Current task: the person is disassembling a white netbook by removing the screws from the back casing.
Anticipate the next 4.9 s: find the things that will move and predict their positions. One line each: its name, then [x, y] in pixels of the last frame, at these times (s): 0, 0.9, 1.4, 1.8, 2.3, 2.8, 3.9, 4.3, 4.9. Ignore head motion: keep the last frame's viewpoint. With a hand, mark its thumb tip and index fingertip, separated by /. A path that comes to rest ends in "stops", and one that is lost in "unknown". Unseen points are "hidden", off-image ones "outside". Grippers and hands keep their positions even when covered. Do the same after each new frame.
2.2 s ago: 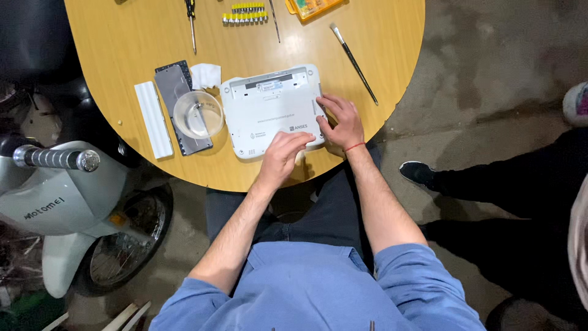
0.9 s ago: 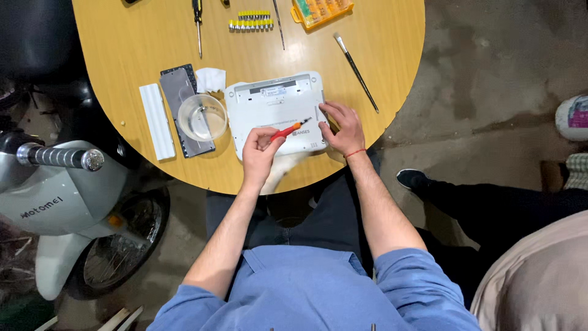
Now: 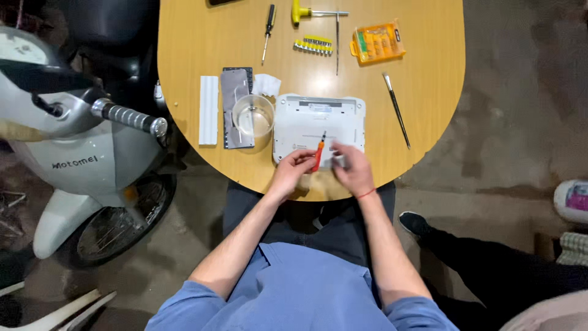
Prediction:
orange-handled screwdriver: [320, 152] [358, 148] [358, 149] [364, 151] [371, 149] [354, 143] [331, 133] [329, 129] [323, 128]
clear plastic cup: [254, 116] [254, 116] [252, 115] [287, 126] [310, 136] stops
left hand: [316, 160]/[315, 149] [281, 158]/[285, 142] [258, 139]/[256, 133] [284, 151]/[283, 148] [308, 164]/[296, 133] [318, 164]/[289, 118] [317, 160]/[297, 123] stops
right hand: [331, 159]/[331, 145] [344, 157]/[352, 141] [345, 156]/[354, 141] [355, 154]/[360, 140] [367, 151]/[369, 139] [351, 146]/[366, 136] [326, 135]/[335, 128] [327, 133]/[333, 127] [319, 131]/[326, 124]

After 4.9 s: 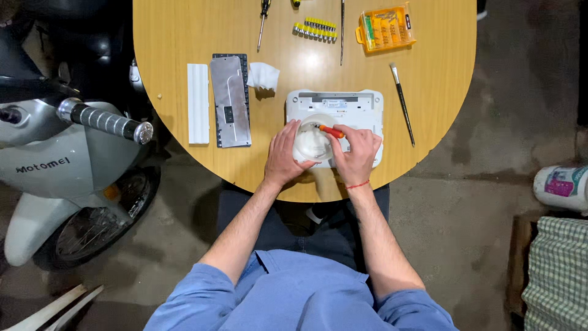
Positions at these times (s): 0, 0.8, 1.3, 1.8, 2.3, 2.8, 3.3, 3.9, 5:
orange-handled screwdriver: [330, 131] [350, 133] [352, 138] [354, 137] [351, 136] [350, 139] [350, 139] [348, 142] [346, 147]
left hand: [320, 162]/[299, 122] [288, 148]/[288, 116] [324, 141]/[325, 132] [318, 135]/[316, 134] [317, 136]/[318, 129] [316, 136]/[317, 132] [318, 137]/[316, 132] [316, 137]/[319, 130] [319, 140]/[317, 124]
right hand: [325, 134]/[334, 127] [356, 136]/[363, 127] [357, 141]/[364, 130] [358, 141]/[366, 132] [357, 141]/[365, 133] [356, 143]/[364, 134] [358, 144]/[365, 135] [356, 147]/[364, 137] [349, 152]/[352, 144]

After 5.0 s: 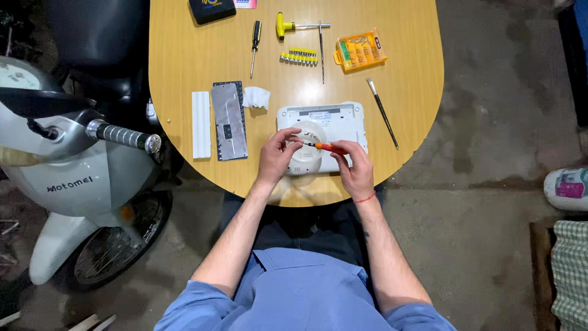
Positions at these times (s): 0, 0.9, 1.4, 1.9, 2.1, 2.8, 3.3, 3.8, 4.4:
orange-handled screwdriver: [327, 147] [330, 149] [332, 150] [338, 146] [340, 145] [352, 146] [361, 140] [360, 123] [361, 121]
clear plastic cup: [306, 142] [306, 141] [306, 142] [305, 141] [304, 141] [240, 127] stops
left hand: [305, 144]/[301, 130] [304, 143]/[301, 131] [307, 144]/[305, 134] [301, 143]/[297, 129] [294, 141]/[287, 133] [227, 137]/[219, 130] [244, 150]/[238, 138] [292, 141]/[277, 121] [293, 134]/[278, 113]
right hand: [331, 152]/[332, 144] [332, 155]/[340, 145] [329, 154]/[337, 144] [337, 147]/[341, 141] [342, 146]/[345, 140] [355, 147]/[358, 141] [365, 141]/[367, 137] [365, 123]/[365, 119] [366, 120]/[365, 118]

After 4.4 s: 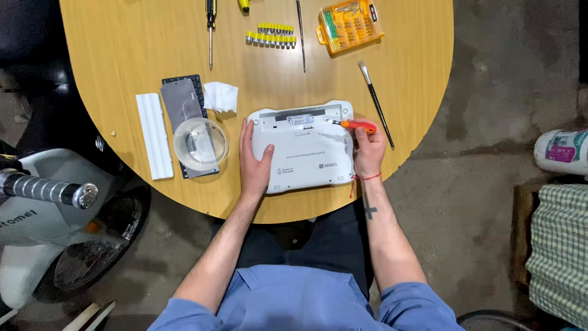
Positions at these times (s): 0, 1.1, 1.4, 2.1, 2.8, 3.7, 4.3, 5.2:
orange-handled screwdriver: [352, 124] [339, 128] [339, 128] [336, 129] [327, 124] [318, 123] [319, 123] hidden
white netbook: [302, 147] [297, 160] stops
right hand: [359, 125]/[358, 119] [337, 123]/[341, 124] [337, 123]/[340, 124] [329, 126]/[336, 126] [320, 125]/[326, 114] [323, 129]/[314, 114] [322, 125]/[319, 119] [316, 130]/[306, 117]

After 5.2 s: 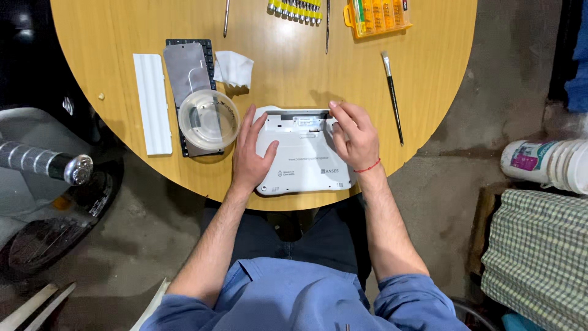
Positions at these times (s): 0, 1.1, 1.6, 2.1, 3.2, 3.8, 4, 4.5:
orange-handled screwdriver: hidden [333, 112] [346, 120] hidden hidden hidden hidden hidden
left hand: [277, 141]/[266, 114] [336, 116]/[340, 101] [346, 123]/[351, 110] [336, 117]/[354, 114] [342, 120]/[358, 114] [347, 122]/[357, 117] stops
right hand: [336, 120]/[330, 105] [367, 123]/[375, 108] [375, 127]/[372, 125] stops

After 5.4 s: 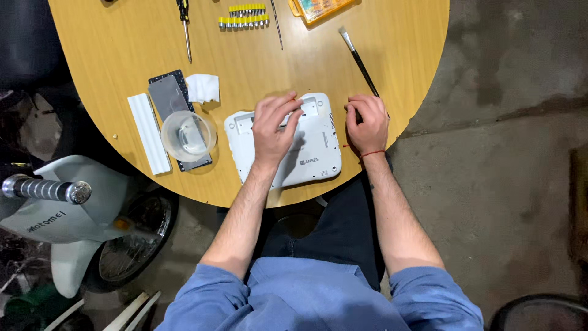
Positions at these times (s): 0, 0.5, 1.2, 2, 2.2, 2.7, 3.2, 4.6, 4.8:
left hand: [301, 109]/[301, 101] [288, 106]/[297, 99] [299, 111]/[296, 98] [286, 107]/[288, 95] [286, 106]/[293, 97] [284, 106]/[294, 101] [284, 107]/[298, 102] [286, 110]/[295, 98] [295, 109]/[295, 100]

